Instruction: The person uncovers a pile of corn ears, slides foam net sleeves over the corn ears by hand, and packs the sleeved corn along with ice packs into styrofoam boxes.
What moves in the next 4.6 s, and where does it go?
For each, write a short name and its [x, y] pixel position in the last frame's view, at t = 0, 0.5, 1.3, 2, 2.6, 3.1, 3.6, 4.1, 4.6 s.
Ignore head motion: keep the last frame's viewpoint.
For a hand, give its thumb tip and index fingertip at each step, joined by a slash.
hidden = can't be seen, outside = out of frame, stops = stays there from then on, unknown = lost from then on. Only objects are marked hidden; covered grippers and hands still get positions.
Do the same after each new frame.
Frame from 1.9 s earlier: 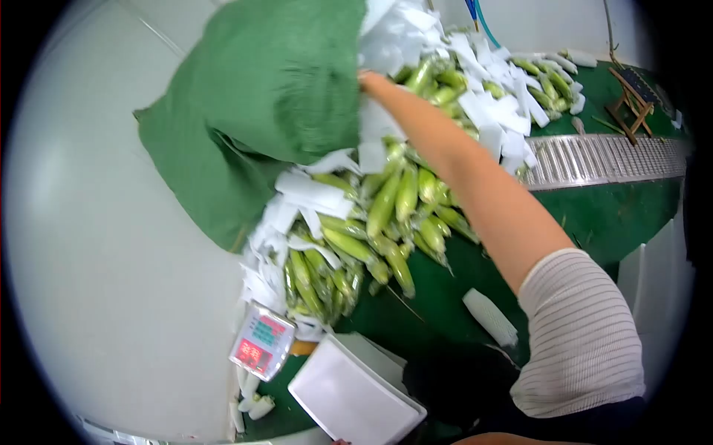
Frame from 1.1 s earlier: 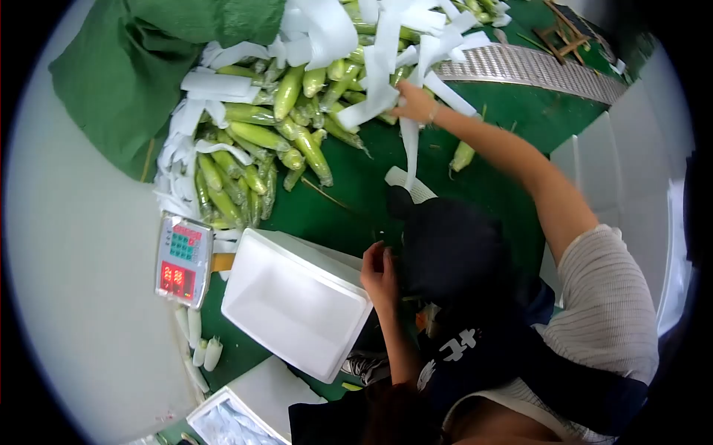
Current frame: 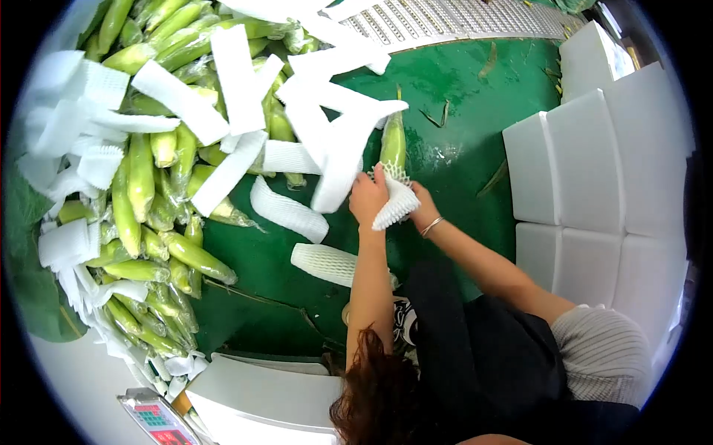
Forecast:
green corn ear in plastic wrap: [393, 145] [392, 257] [308, 300] [349, 268] [313, 296] stops
white foam net sleeve: [394, 200] [399, 282] [295, 316] [343, 278] [317, 296] stops
green corn ear in plastic wrap: [198, 257] [198, 257] [198, 257] [198, 257] [198, 257] [215, 263] [251, 276] [271, 277] [335, 277]
white foam net sleeve: [287, 210] [287, 210] [287, 210] [289, 203] [259, 287] [267, 295] [249, 286] [276, 278] [337, 276]
white foam net sleeve: [230, 172] [230, 172] [230, 172] [230, 172] [230, 172] [230, 172] [230, 172] [230, 172] [259, 294]
left hand: [381, 167]/[372, 180] [385, 240]/[402, 236] [319, 305]/[299, 300] [367, 273]/[339, 276] [212, 288]/[214, 277] [224, 282]/[247, 270] [232, 296]/[234, 282] [243, 304]/[253, 289] [299, 297]/[287, 292]
right hand: [398, 188]/[398, 183] [399, 222]/[403, 220] [347, 238]/[334, 220] [275, 203]/[262, 174] [220, 266]/[220, 268] [231, 288]/[248, 277] [224, 266]/[232, 270] [285, 283]/[295, 279] [214, 289]/[192, 284]

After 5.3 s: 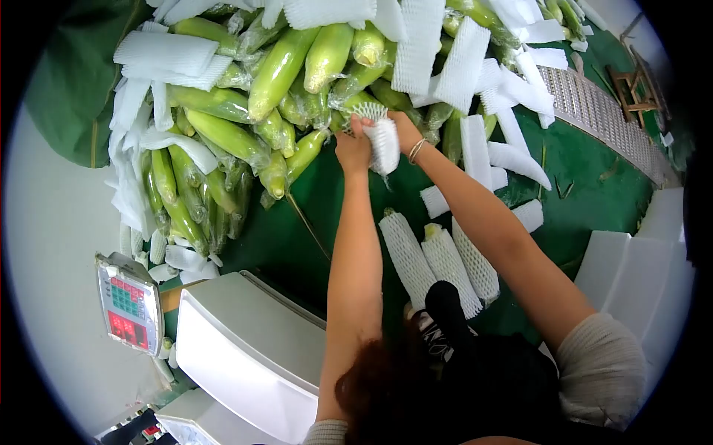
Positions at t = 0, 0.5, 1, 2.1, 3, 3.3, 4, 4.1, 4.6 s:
green corn ear in plastic wrap: [362, 109] [372, 131] [403, 165] [413, 214] [379, 301] [389, 310] [390, 318] [383, 309] [379, 274]
white foam net sleeve: [380, 139] [368, 169] [408, 181] [414, 225] [380, 299] [391, 309] [390, 317] [383, 308] [379, 273]
green corn ear in plastic wrap: hidden hidden hidden hidden [261, 272] [271, 270] [397, 204] stops
left hand: [358, 118]/[353, 124] [374, 135]/[361, 132] [389, 168]/[375, 178] [397, 200]/[405, 202] [402, 327]/[372, 322] [401, 329]/[372, 319] [403, 330]/[379, 321] [399, 322]/[377, 312] [391, 282]/[382, 272]
right hand: [369, 129]/[375, 127] [382, 137]/[381, 128] [403, 175]/[402, 169] [433, 177]/[434, 182] [331, 257]/[324, 241] [264, 259]/[247, 255] [473, 261]/[488, 235] [478, 277]/[495, 252] [417, 287]/[426, 258]

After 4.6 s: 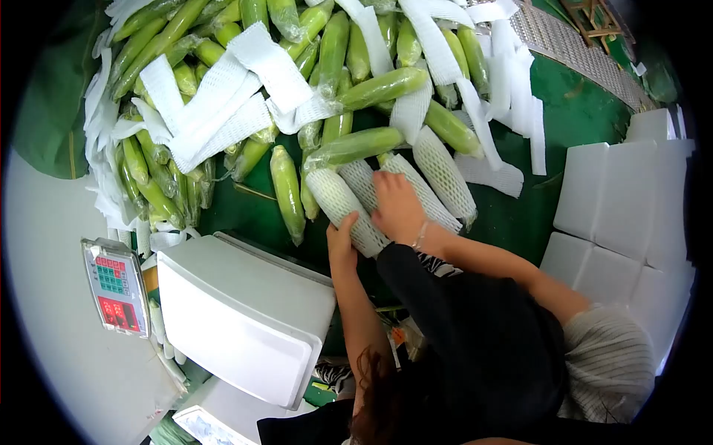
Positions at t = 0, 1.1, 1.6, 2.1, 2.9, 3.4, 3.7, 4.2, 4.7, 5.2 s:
green corn ear in plastic wrap: [423, 195] [404, 183] [188, 326] hidden hidden hidden hidden hidden hidden hidden
white foam net sleeve: [423, 195] [399, 191] [187, 340] hidden hidden hidden hidden hidden hidden hidden
green corn ear in plastic wrap: [360, 184] [374, 194] [253, 351] [239, 327] stops
white foam net sleeve: [360, 184] [374, 194] [253, 350] [239, 327] stops
green corn ear in plastic wrap: [343, 209] [353, 217] [200, 362] [227, 334] [227, 334] [227, 334] [227, 334] hidden hidden hidden
white foam net sleeve: [343, 209] [353, 217] [198, 361] [227, 334] [227, 334] [227, 334] [227, 334] hidden hidden hidden
green corn ear in plastic wrap: [354, 146] [354, 146] [354, 146] [354, 146] [354, 146] [354, 146] [385, 226] [371, 182] [365, 185] [360, 187]
white foam net sleeve: [410, 109] [410, 109] [410, 109] [410, 109] [366, 248] [422, 194] [369, 269] [371, 185] [366, 184] [361, 187]
green corn ear in plastic wrap: [381, 88] [381, 88] [381, 88] [381, 88] [381, 88] [381, 88] [381, 88] [381, 88] [394, 140] [407, 189]
white foam net sleeve: [490, 175] [490, 175] [490, 175] [490, 175] [490, 175] [490, 175] [490, 175] [490, 175] [490, 175] [510, 175]
left hand: [353, 212]/[347, 208] [368, 225]/[363, 208] [207, 368]/[204, 352] [208, 371]/[190, 370] [364, 198]/[367, 183] [384, 195]/[392, 196] [370, 216]/[391, 200] [358, 190]/[357, 180] [384, 206]/[352, 195] [389, 198]/[367, 179]
right hand: [378, 211]/[380, 177] [404, 208]/[388, 179] [208, 368]/[203, 322] [320, 283]/[291, 263] [374, 191]/[376, 186] [405, 192]/[415, 183] [388, 198]/[402, 202] [392, 201]/[397, 203] [398, 178]/[415, 135] [478, 174]/[469, 157]

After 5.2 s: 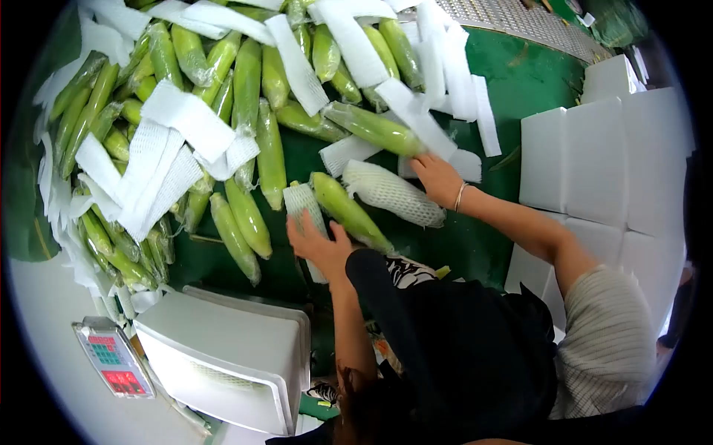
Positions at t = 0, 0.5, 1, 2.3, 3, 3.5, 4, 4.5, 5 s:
green corn ear in plastic wrap: [303, 217] [310, 242] stops
white foam net sleeve: [303, 217] [310, 243] stops
green corn ear in plastic wrap: [348, 211] [348, 211] [348, 211] [379, 201] [352, 215] stops
white foam net sleeve: [459, 167] [365, 221] [284, 145] [381, 207] [364, 216] stops
green corn ear in plastic wrap: [373, 128] [373, 128] [373, 128] [373, 128] [373, 128] [373, 128] [347, 139] [328, 129] [338, 218]
white foam net sleeve: [416, 118] [416, 118] [416, 118] [416, 118] [380, 187] [424, 158] [369, 129] [328, 126] [337, 211]
white foam net sleeve: [348, 152] [348, 152] [348, 152] [348, 152] [348, 152] [348, 152] [338, 152] [330, 152] [324, 152]
left hand: [332, 223]/[304, 211] [332, 197]/[332, 182] [301, 185]/[310, 175] [383, 207]/[365, 192] [401, 135]/[402, 125] [385, 131]/[366, 140] [329, 130]/[348, 125] [312, 152]/[323, 141] [363, 240]/[329, 226]
right hand: [423, 175]/[409, 160] [359, 189]/[351, 164] [331, 163]/[337, 171] [403, 208]/[401, 200] [414, 133]/[406, 122] [411, 147]/[406, 142] [348, 101]/[354, 113] [362, 145]/[367, 155] [335, 142]/[318, 134]

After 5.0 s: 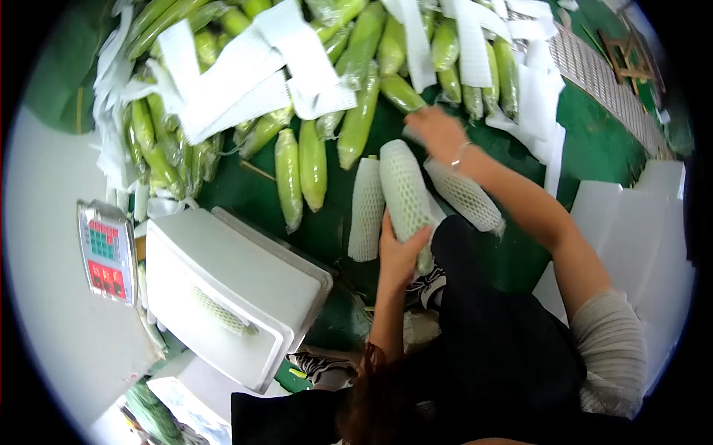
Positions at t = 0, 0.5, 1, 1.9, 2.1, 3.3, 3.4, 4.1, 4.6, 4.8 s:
green corn ear in plastic wrap: [405, 198] [425, 156] stops
white foam net sleeve: [405, 192] [425, 156] stops
green corn ear in plastic wrap: [313, 165] [313, 165] [313, 165] [320, 200] [315, 161] hidden hidden hidden [355, 173] [355, 173]
white foam net sleeve: [414, 133] [314, 235] [341, 194] [317, 201] [310, 167] hidden hidden hidden [355, 173] [355, 173]
green corn ear in plastic wrap: [289, 178] [289, 178] [289, 178] [289, 178] [289, 178] [289, 178] [289, 178] [295, 190] [298, 195] [287, 179]
white foam net sleeve: hidden [325, 98] [325, 98] [325, 98] [310, 96] [357, 158] [348, 141] [340, 191] [300, 195] [288, 179]
left hand: [428, 227]/[396, 203] [329, 195]/[328, 181] [308, 179]/[288, 187] [314, 205]/[306, 199] [333, 185]/[321, 176] [295, 189]/[285, 185] [303, 189]/[295, 184] [308, 195]/[333, 191] [287, 192]/[287, 190] [274, 187]/[274, 180]
right hand: [428, 128]/[415, 115] [338, 177]/[332, 166] [321, 179]/[324, 177] [347, 179]/[354, 175] [309, 124]/[294, 109] [314, 147]/[309, 152] [315, 149]/[310, 146] [337, 188]/[333, 182] [302, 161]/[308, 162] [315, 187]/[324, 188]

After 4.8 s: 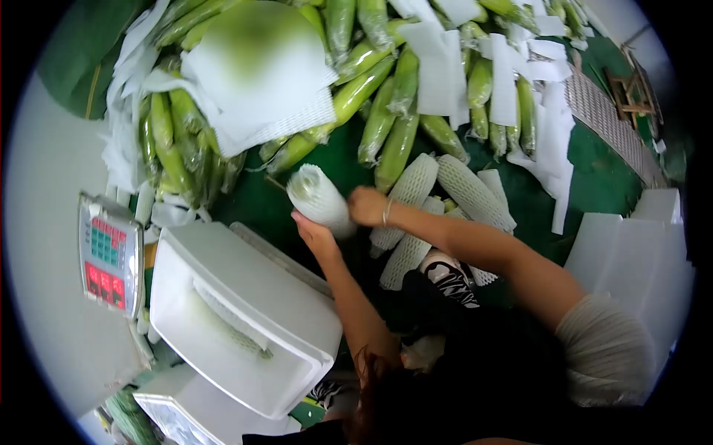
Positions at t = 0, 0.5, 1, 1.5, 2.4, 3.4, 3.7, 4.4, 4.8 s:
green corn ear in plastic wrap: [474, 192] [474, 192] [474, 192] [474, 192] [474, 192] [474, 192] [481, 193] [174, 364] hidden
white foam net sleeve: [474, 192] [474, 192] [474, 192] [474, 192] [474, 192] [474, 192] [481, 193] [174, 364] hidden
green corn ear in plastic wrap: [321, 200] [433, 196] [455, 210] [455, 210] [455, 210] [443, 205] [511, 190] [216, 336] [220, 316]
white foam net sleeve: [321, 200] [432, 196] [455, 210] [455, 210] [455, 210] [443, 205] [511, 190] [216, 336] [220, 316]
green corn ear in plastic wrap: [377, 120] [377, 120] [377, 120] [377, 120] [348, 218] [379, 212] [416, 200] [193, 376] [219, 352]
white foam net sleeve: [437, 72] [437, 57] [347, 204] [328, 167] [333, 266] [383, 210] [419, 199] [192, 390] [218, 356]
left hand: [306, 208]/[303, 200] [441, 222]/[408, 205] [358, 166]/[366, 147] [343, 139]/[345, 129] [339, 226]/[349, 212] [401, 234]/[380, 213] [440, 209]/[430, 203] [215, 404]/[194, 373] [187, 339]/[174, 336]
right hand: [348, 211]/[354, 212] [438, 102]/[417, 90] [370, 168]/[378, 146] [383, 128]/[376, 138] [356, 192]/[363, 194] [440, 237]/[469, 206] [514, 215]/[506, 192] [242, 414]/[222, 350] [206, 360]/[185, 334]

